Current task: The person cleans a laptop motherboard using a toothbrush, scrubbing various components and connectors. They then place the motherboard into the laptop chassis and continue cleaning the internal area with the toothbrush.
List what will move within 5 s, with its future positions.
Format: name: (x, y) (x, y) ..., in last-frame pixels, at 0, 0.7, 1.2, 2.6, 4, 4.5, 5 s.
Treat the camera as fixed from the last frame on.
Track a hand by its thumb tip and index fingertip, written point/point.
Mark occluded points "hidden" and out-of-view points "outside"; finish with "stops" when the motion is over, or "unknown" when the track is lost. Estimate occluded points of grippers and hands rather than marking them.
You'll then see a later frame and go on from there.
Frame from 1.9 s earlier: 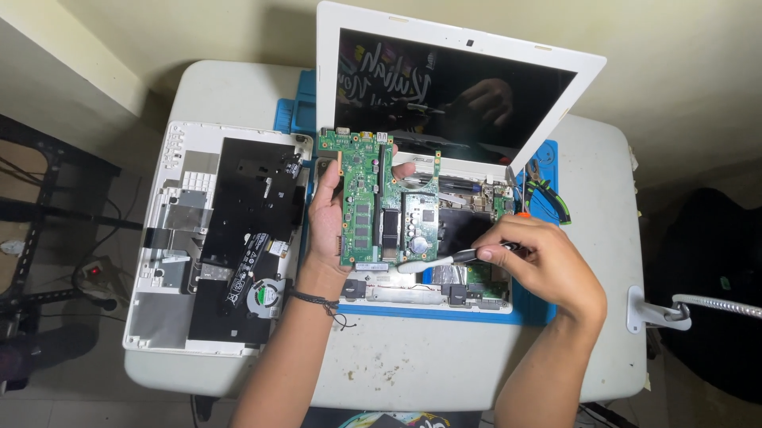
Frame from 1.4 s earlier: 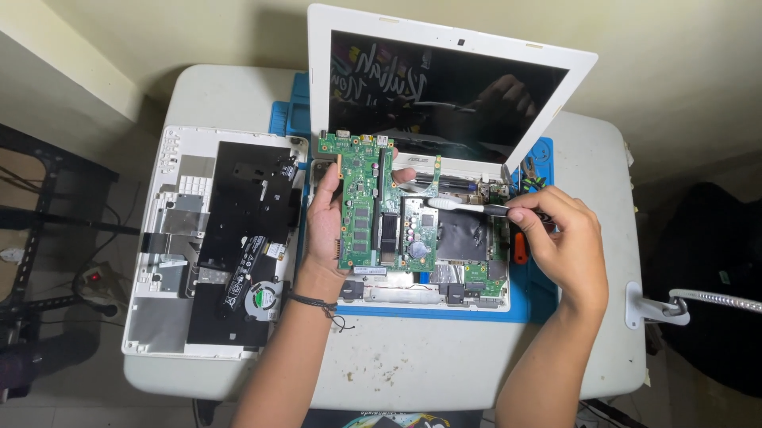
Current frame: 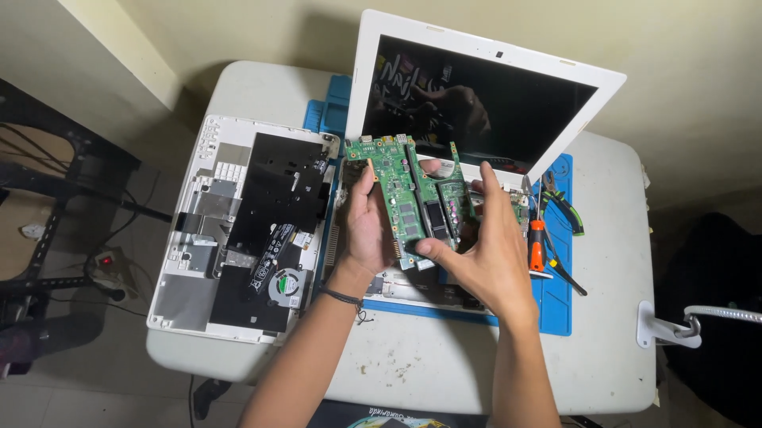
green laptop motherboard: (412, 202) (439, 205) (490, 233) (445, 197) (404, 223) (389, 224) (388, 222)
left hand: (371, 171)/(420, 154) (401, 187)/(430, 148) (445, 230)/(450, 232) (425, 201)/(430, 213) (433, 315)/(437, 300) (445, 339)/(434, 320) (454, 309)/(440, 309)
right hand: (412, 243)/(489, 164) (441, 257)/(486, 161) (569, 258)/(470, 222) (440, 251)/(480, 161) (427, 285)/(415, 189) (398, 282)/(407, 192) (411, 273)/(412, 194)

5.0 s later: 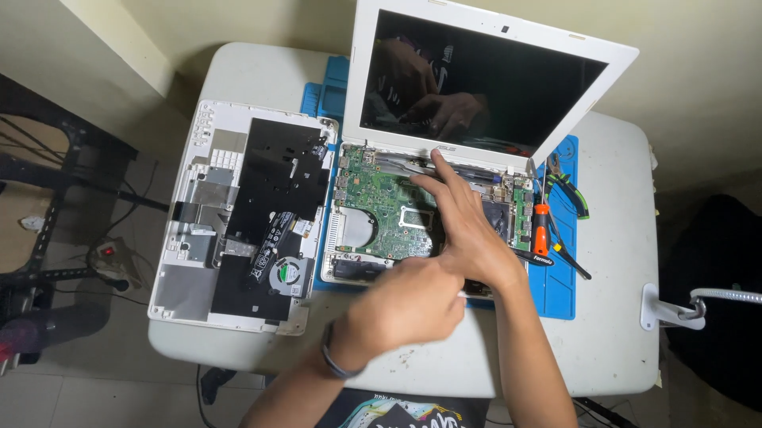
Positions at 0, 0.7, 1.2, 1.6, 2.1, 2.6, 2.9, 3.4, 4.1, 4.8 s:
black and white toothbrush: hidden (468, 236) (473, 245) (485, 231) (479, 240) (487, 245) (481, 243) (471, 237) (473, 225) (474, 225)
left hand: (457, 296)/(443, 296) (427, 276)/(436, 183) (413, 275)/(436, 186) (414, 272)/(432, 192) (414, 271)/(430, 194) (411, 272)/(426, 198) (415, 276)/(425, 197) (410, 273)/(422, 199) (424, 229)/(420, 186) (426, 232)/(420, 186)
right hand: (413, 260)/(413, 180) (449, 292)/(465, 216) (467, 256)/(465, 243) (489, 238)/(481, 235) (457, 272)/(457, 241) (461, 274)/(469, 251) (453, 269)/(455, 230) (444, 241)/(450, 210) (453, 229)/(449, 207) (456, 228)/(450, 210)

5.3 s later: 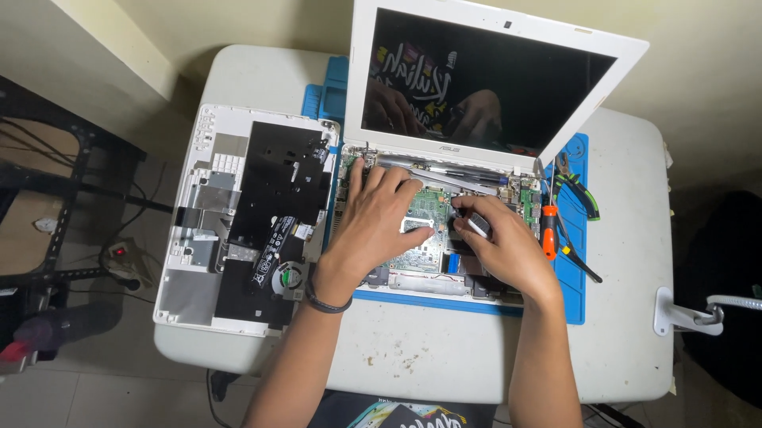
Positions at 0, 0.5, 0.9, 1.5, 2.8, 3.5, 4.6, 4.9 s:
black and white toothbrush: (479, 225) (490, 200) (483, 211) (488, 214) (482, 215) (496, 225) stops
black precision screwdriver with blue cap: (460, 174) (460, 174) (460, 174) (460, 174) (460, 174) (458, 172) (502, 167) (507, 171)
left hand: (426, 230)/(418, 186) (429, 228)/(418, 189) (427, 225)/(421, 185) (417, 211)/(421, 188) (417, 207)/(423, 189) (420, 205)/(428, 176) stops
right hand: (458, 230)/(452, 205) (473, 213)/(486, 189) (478, 212)/(475, 198) (478, 216)/(477, 196) (458, 223)/(465, 200) (486, 179)/(485, 175) (530, 165)/(535, 162) (581, 168)/(555, 167)

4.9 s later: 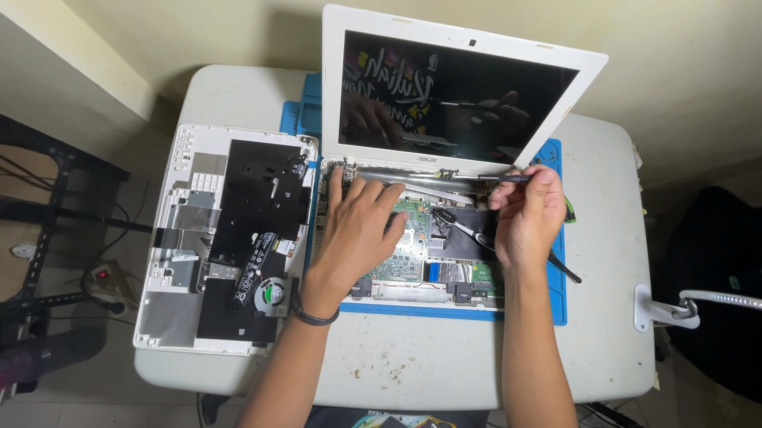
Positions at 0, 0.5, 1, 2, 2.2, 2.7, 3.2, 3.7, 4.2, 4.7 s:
black precision screwdriver with blue cap: (482, 178) (476, 188) (471, 191) (468, 192) (465, 192) (467, 191) (463, 194) (463, 195) (472, 195) (478, 195)
left hand: (404, 214)/(401, 189) (415, 211)/(400, 180) (418, 210)/(418, 191) (406, 195)/(407, 197) (399, 196)/(402, 199) (404, 201)/(405, 197) (396, 198)/(397, 198) (395, 204)/(396, 206) (397, 207)/(400, 206) (408, 203)/(408, 201)
right hand: (551, 172)/(528, 173) (532, 173)/(514, 177) (524, 177)/(506, 179) (524, 189)/(511, 186) (521, 187)/(508, 183) (524, 186)/(511, 182) (516, 190)/(506, 185) (514, 188)/(506, 185) (525, 190)/(517, 187) (535, 191)/(524, 187)

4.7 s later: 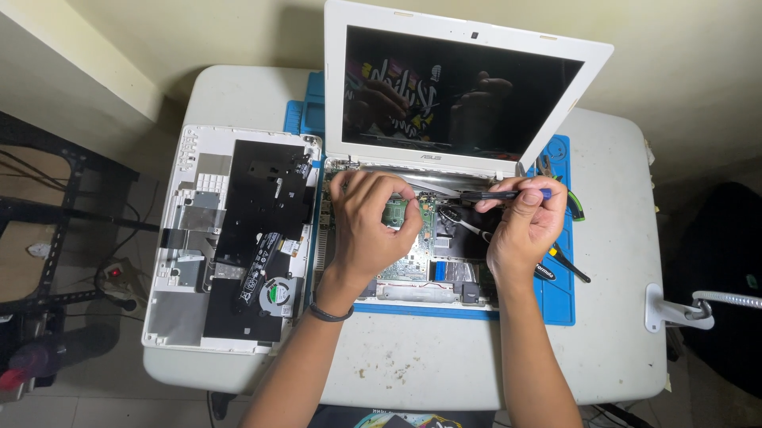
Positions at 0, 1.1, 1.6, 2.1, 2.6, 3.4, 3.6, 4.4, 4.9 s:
black precision screwdriver with blue cap: (482, 195) (474, 199) (477, 199) (477, 196) (488, 196) (483, 198) (481, 197) (507, 194) (506, 194)
right hand: (541, 190)/(530, 187) (523, 193)/(517, 189) (525, 194)/(519, 190) (529, 193)/(522, 189) (546, 195)/(533, 190) (538, 194)/(528, 190) (534, 192)/(526, 190) (603, 198)/(579, 190) (596, 197)/(575, 189)

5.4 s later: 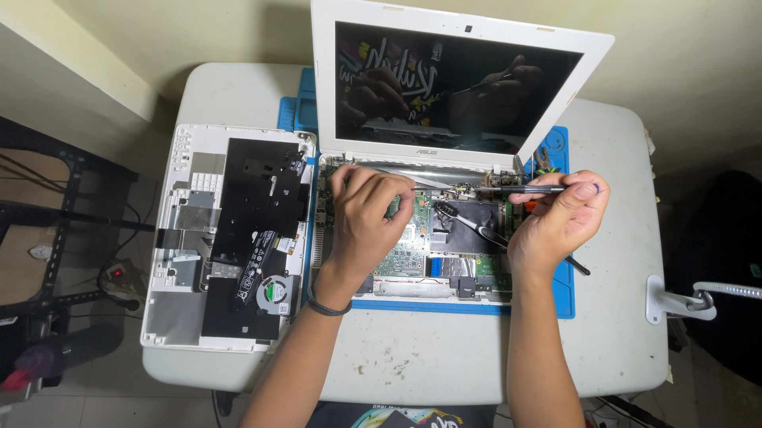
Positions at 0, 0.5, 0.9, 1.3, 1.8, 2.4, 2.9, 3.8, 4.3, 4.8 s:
black precision screwdriver with blue cap: (507, 189) (524, 205) (512, 207) (497, 193) (466, 179) (469, 172) stops
left hand: (408, 192)/(412, 199) (406, 207)/(420, 202) (405, 213)/(422, 207) (407, 213)/(424, 208) (406, 216)/(420, 208) (401, 216)/(421, 192) stops
right hand: (593, 190)/(573, 182) (593, 203)/(579, 201) (574, 212)/(559, 198) (540, 195)/(530, 168) (476, 168)/(467, 131) (494, 150)/(480, 125) (483, 147)/(472, 125) (489, 141)/(477, 126) (477, 145)/(473, 128) (473, 146)/(473, 128)

